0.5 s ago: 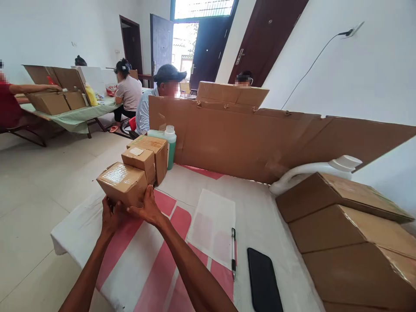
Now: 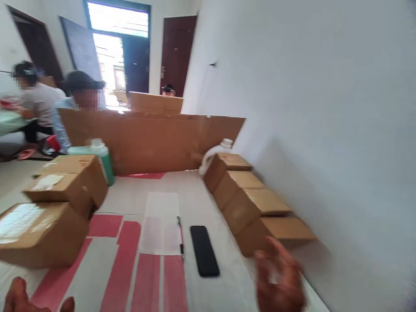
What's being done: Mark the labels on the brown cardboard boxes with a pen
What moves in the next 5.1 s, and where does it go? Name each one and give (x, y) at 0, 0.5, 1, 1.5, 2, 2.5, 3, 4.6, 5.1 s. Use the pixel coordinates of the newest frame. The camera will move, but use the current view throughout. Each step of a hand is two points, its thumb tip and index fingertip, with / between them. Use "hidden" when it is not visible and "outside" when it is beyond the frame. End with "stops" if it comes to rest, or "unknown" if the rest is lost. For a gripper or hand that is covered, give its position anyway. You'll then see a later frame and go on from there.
narrow brown cardboard box: (276, 236) (266, 236) (187, 237) (155, 245) (149, 222) (150, 224) (147, 242) (159, 266) (162, 266)
pen: (181, 238) (181, 238) (181, 238) (181, 238) (181, 238) (181, 238) (181, 238) (189, 231) (188, 230)
right hand: (256, 252)/(265, 239) (321, 267)/(289, 247) (214, 256)/(209, 236) (172, 232)/(165, 230) (172, 233)/(163, 228) (161, 253)/(169, 231) (153, 284)/(169, 245) (174, 227)/(175, 232) (173, 225)/(172, 231)

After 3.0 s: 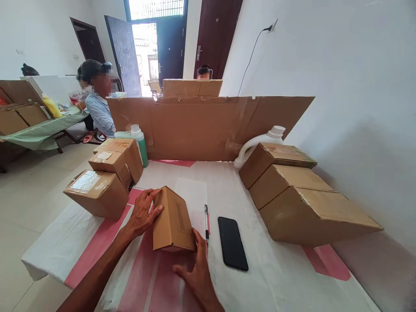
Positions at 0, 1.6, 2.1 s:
narrow brown cardboard box: (173, 221) (181, 242) (184, 243)
pen: (207, 223) (216, 219) (214, 218)
left hand: (161, 206)/(162, 192) (177, 238)/(164, 209) (181, 239)/(168, 211)
right hand: (176, 255)/(193, 228) (200, 212)/(200, 217) (199, 210)/(198, 216)

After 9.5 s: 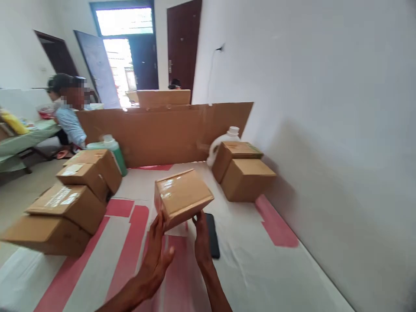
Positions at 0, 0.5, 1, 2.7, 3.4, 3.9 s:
taped brown cardboard box: (183, 198) (157, 215) (161, 225) (161, 218) (153, 230) (164, 250)
left hand: (172, 244)/(162, 216) (128, 232)/(129, 218) (135, 240)/(131, 227) (112, 231)/(117, 223) (116, 230)/(123, 238) (141, 256)/(144, 232)
right hand: (202, 218)/(198, 204) (167, 226)/(173, 213) (173, 222)/(167, 219) (177, 224)/(180, 213) (177, 210)/(178, 203) unknown

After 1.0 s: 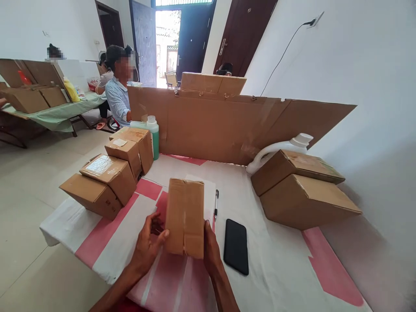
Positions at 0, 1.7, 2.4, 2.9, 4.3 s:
taped brown cardboard box: (185, 218) (184, 209) (175, 218) (186, 243) (170, 277)
pen: (216, 206) (216, 206) (216, 206) (216, 206) (236, 230)
left hand: (167, 228)/(162, 213) (146, 211)/(148, 204) (148, 211)/(150, 218) (173, 246)/(173, 221) (196, 254)/(185, 226)
right hand: (205, 222)/(196, 215) (207, 225)/(210, 213) (211, 211)/(209, 202) unknown

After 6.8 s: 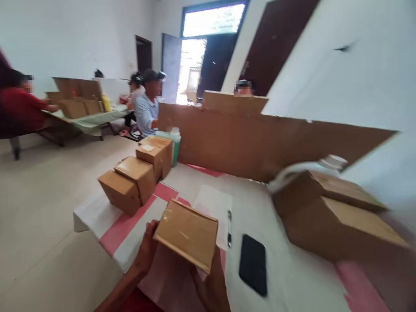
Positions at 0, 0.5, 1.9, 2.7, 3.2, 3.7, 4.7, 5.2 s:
taped brown cardboard box: (187, 237) (183, 252) (192, 257) (189, 260) (189, 264) (189, 264) (194, 264) (189, 239)
black smartphone: (253, 264) (251, 259) (222, 245) (219, 245) (220, 244) (222, 246) (265, 274) (265, 274)
left hand: (149, 223)/(166, 227) (179, 232)/(174, 219) (197, 251)/(193, 226) (193, 252)/(189, 228) (192, 252)/(186, 227) (192, 252)/(186, 227) (176, 240)/(174, 223) unknown
right hand: (194, 261)/(204, 239) (238, 261)/(250, 263) (235, 234)/(213, 226) (233, 236)/(213, 224) (236, 237)/(218, 224) (237, 238)/(219, 226) (243, 270)/(243, 257) (214, 250)/(204, 249)

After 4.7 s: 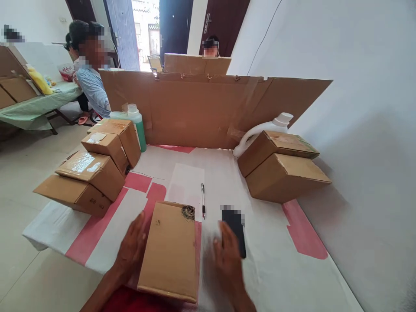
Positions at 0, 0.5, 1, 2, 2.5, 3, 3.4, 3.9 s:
taped brown cardboard box: (170, 250) (163, 228) (53, 264) (54, 228) stops
plain brown cardboard box: (286, 179) (286, 179) (286, 179) (286, 179) (310, 178) (297, 184) (172, 199) (184, 202)
right hand: (215, 239)/(216, 225) (186, 233)/(179, 232) (77, 291)/(81, 254) unknown

